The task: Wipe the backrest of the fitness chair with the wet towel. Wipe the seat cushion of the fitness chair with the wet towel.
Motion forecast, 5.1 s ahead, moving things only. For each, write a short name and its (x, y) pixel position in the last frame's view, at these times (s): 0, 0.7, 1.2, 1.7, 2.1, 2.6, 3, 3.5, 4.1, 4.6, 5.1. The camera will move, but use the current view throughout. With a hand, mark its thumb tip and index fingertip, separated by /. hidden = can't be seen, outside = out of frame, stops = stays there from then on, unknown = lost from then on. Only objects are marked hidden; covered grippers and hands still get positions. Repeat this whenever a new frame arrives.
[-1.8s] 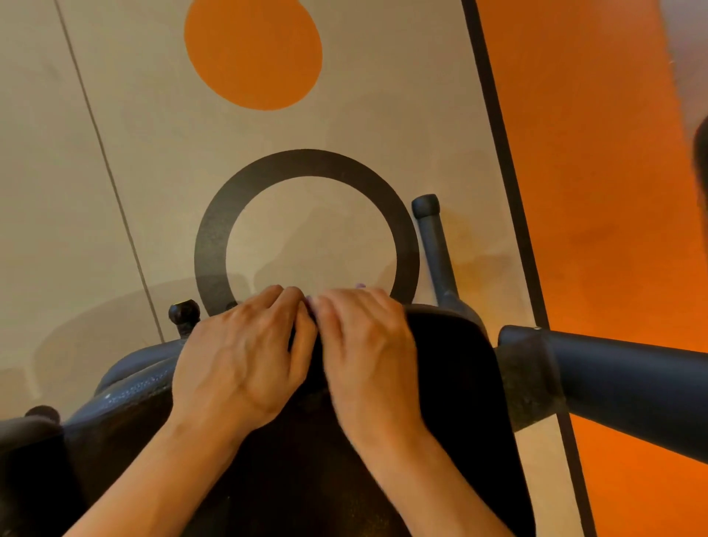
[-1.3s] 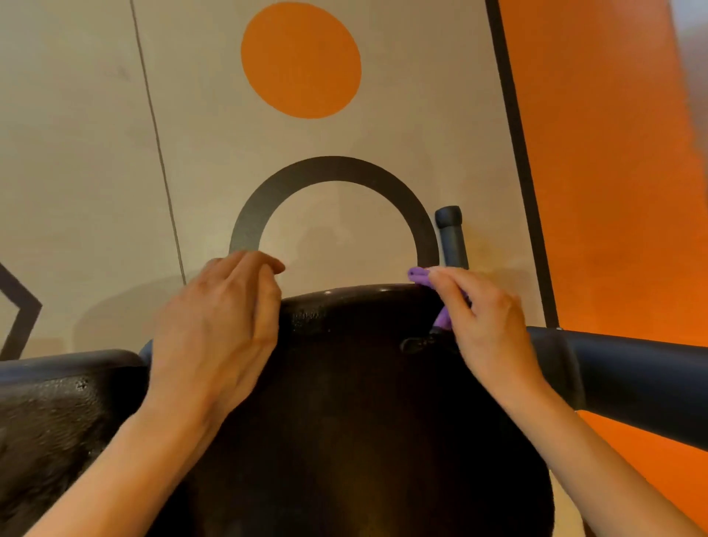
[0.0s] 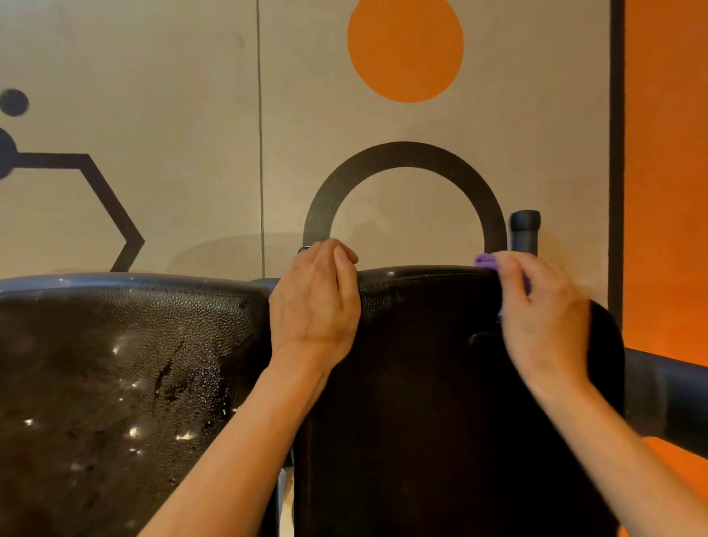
purple towel: (496, 269) (453, 281) (406, 265) (304, 266) (295, 291) (320, 421) (324, 507) outside outside (256, 527) outside
left hand: (337, 245)/(354, 262) (248, 279)/(253, 284) (249, 277)/(248, 287) (246, 277)/(253, 282) (227, 369)/(238, 310) (233, 412)/(247, 351) (220, 432)/(216, 367) (223, 435)/(219, 370) (158, 415)/(173, 338) (159, 405)/(170, 336) (158, 411)/(172, 337)
right hand: (508, 253)/(483, 259) (454, 257)/(429, 252) (414, 245)/(396, 257) (268, 303)/(278, 300) (289, 341)/(277, 317) (305, 476)/(295, 431) outside/(282, 520) outside outside (253, 518)/(284, 482) outside/(261, 498)

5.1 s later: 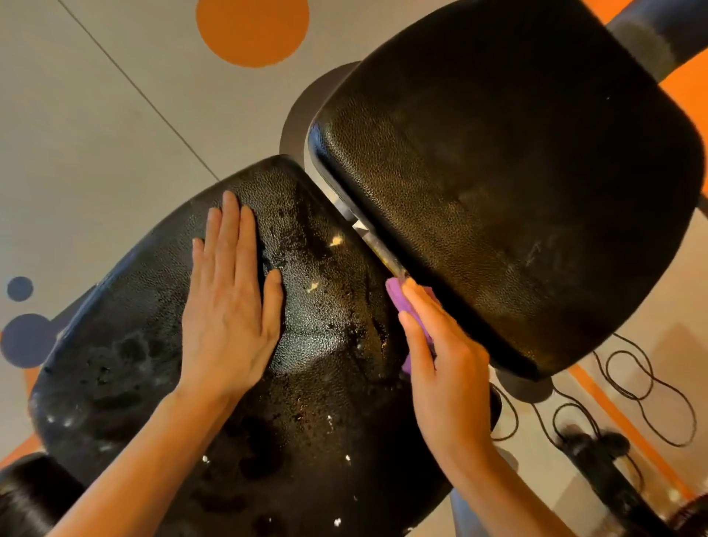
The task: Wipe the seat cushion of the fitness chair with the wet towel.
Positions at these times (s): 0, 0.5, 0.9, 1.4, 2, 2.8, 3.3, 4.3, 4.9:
purple towel: (404, 310) (376, 281) (393, 307) (390, 309) (320, 214) (397, 313) (452, 368) (356, 487) (408, 391)
left hand: (276, 265)/(243, 201) (275, 263)/(244, 203) (274, 264)/(243, 204) (270, 264)/(238, 204) (274, 267)/(241, 207) (304, 344)/(275, 289) (307, 346)/(277, 291) (301, 347)/(265, 293) (223, 393)/(192, 336)
right hand: (404, 309)/(400, 273) (377, 288)/(376, 248) (395, 330)/(388, 281) (393, 349)/(382, 299) (327, 247)/(307, 199) (408, 338)/(398, 298) (460, 393)/(456, 351) (332, 512)/(356, 457) (379, 395)/(425, 360)

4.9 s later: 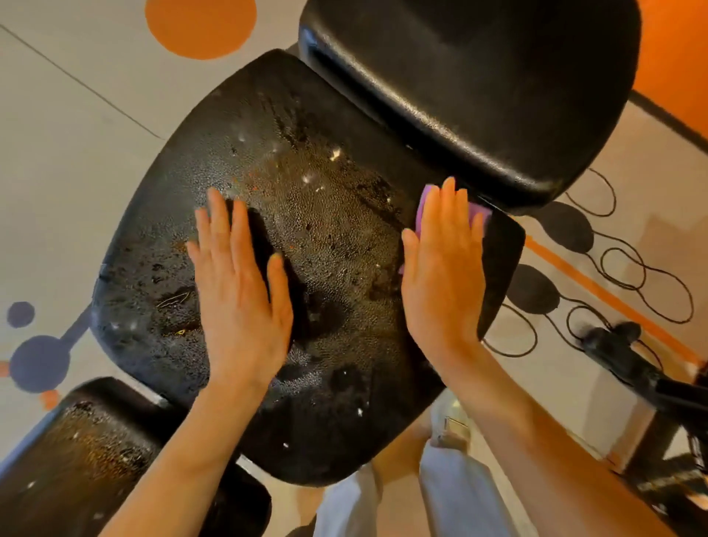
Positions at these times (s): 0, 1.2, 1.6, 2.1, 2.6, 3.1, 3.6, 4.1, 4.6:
purple towel: (440, 221) (355, 245) (338, 253) (347, 246) (321, 134) (288, 78) (306, 192) (260, 86) (233, 95)
left hand: (276, 251)/(238, 200) (230, 298)/(194, 251) (229, 300)/(195, 253) (228, 300)/(193, 252) stops
right hand: (416, 232)/(449, 191) (344, 265)/(352, 214) (330, 273)/(327, 222) (348, 268)/(324, 222) (314, 146)/(301, 101) (282, 101)/(282, 48) (310, 215)/(275, 177) (254, 101)/(231, 53) (221, 111)/(196, 65)

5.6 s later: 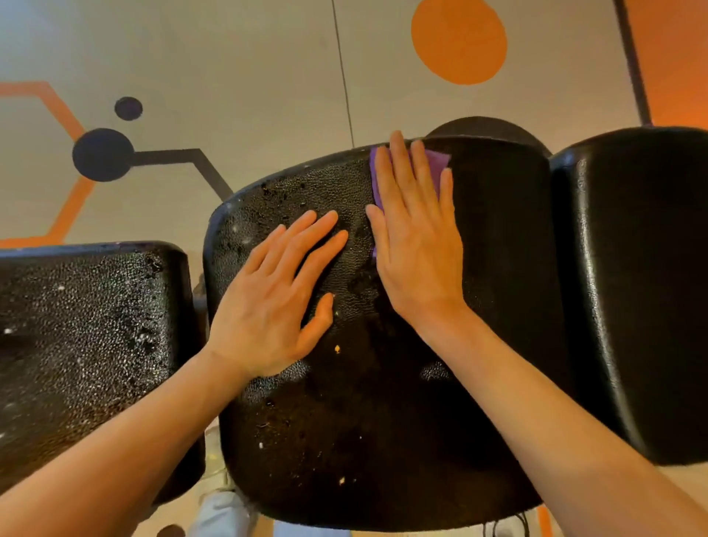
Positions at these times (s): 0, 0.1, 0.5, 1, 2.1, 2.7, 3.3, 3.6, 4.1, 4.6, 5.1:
purple towel: (405, 184) (401, 297) (391, 280) (418, 198) (261, 266) (234, 234) (258, 409) (270, 294) (306, 367) (343, 410) (358, 385)
left hand: (333, 290)/(337, 230) (331, 290)/(336, 229) (334, 293)/(334, 227) (200, 287)/(193, 216) (172, 289)/(167, 230) (169, 288)/(164, 232) (166, 289)/(169, 235) (166, 290)/(173, 239) (203, 402)/(227, 343) stops
right hand: (379, 205)/(392, 153) (385, 323)/(384, 270) (373, 312)/(371, 257) (395, 216)/(409, 164) (253, 296)/(239, 247) (214, 268)/(204, 226) (245, 441)/(233, 387) (257, 325)/(261, 273) (294, 398)/(291, 348) (330, 434)/(329, 383) (346, 412)/(344, 362)

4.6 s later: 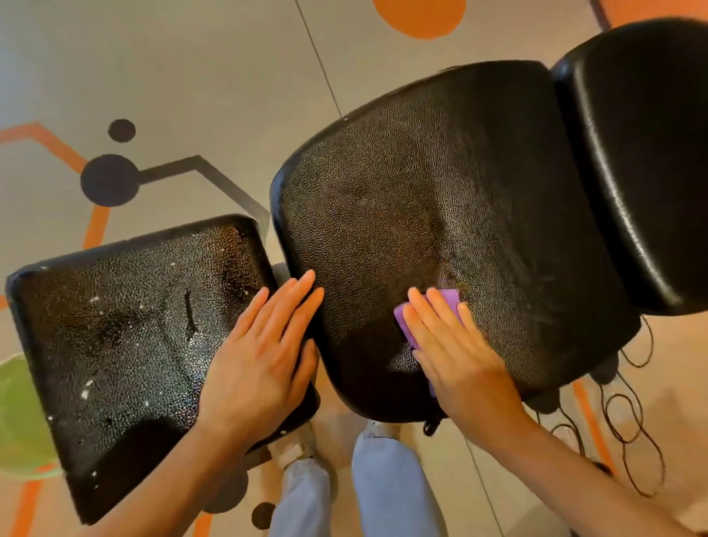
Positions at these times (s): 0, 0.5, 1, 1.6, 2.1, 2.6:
purple towel: (427, 318) (432, 297) (412, 354) (373, 378) (488, 365) (558, 354)
left hand: (312, 340)/(315, 290) (309, 339)/(317, 289) (307, 358)/(315, 304) (317, 406)/(329, 349) (370, 397)/(373, 343) (372, 399)/(379, 342)
right hand: (420, 341)/(410, 299) (428, 322)/(416, 281) (397, 383)/(384, 341) (369, 401)/(361, 359) (474, 371)/(476, 333) (564, 351)/(573, 319)

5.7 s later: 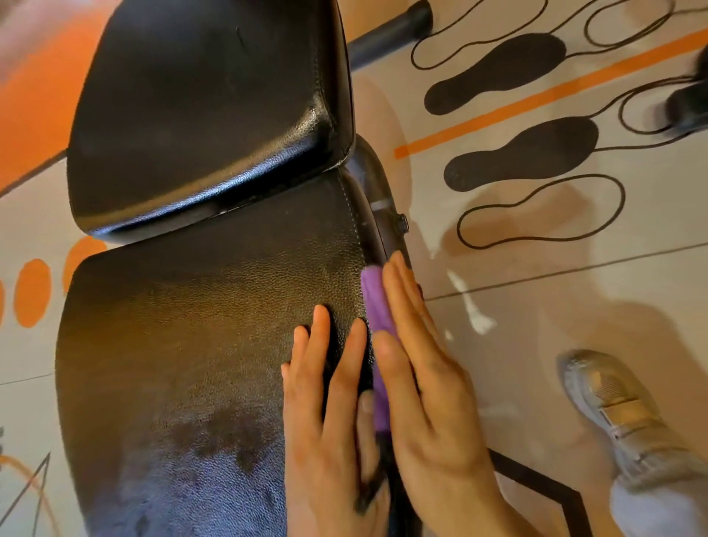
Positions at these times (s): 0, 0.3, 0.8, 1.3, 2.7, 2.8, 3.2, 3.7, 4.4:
purple towel: (377, 330) (378, 236) (352, 253) (339, 180) (115, 271) (96, 268) (21, 252) (49, 287) (46, 302)
left hand: (373, 392)/(362, 320) (333, 296)/(319, 242) (325, 282)/(314, 238) (323, 281)/(319, 251) (71, 417)/(68, 383) (71, 410)/(63, 380) (27, 388)/(30, 374) (33, 425)/(72, 405) (32, 426)/(81, 408)
right hand: (380, 319)/(367, 274) (377, 229)/(366, 198) (356, 247)/(352, 197) (349, 148)/(326, 161) (98, 260)/(83, 230) (79, 260)/(73, 241) (6, 250)/outside (33, 293)/(39, 288) (34, 291)/(40, 303)

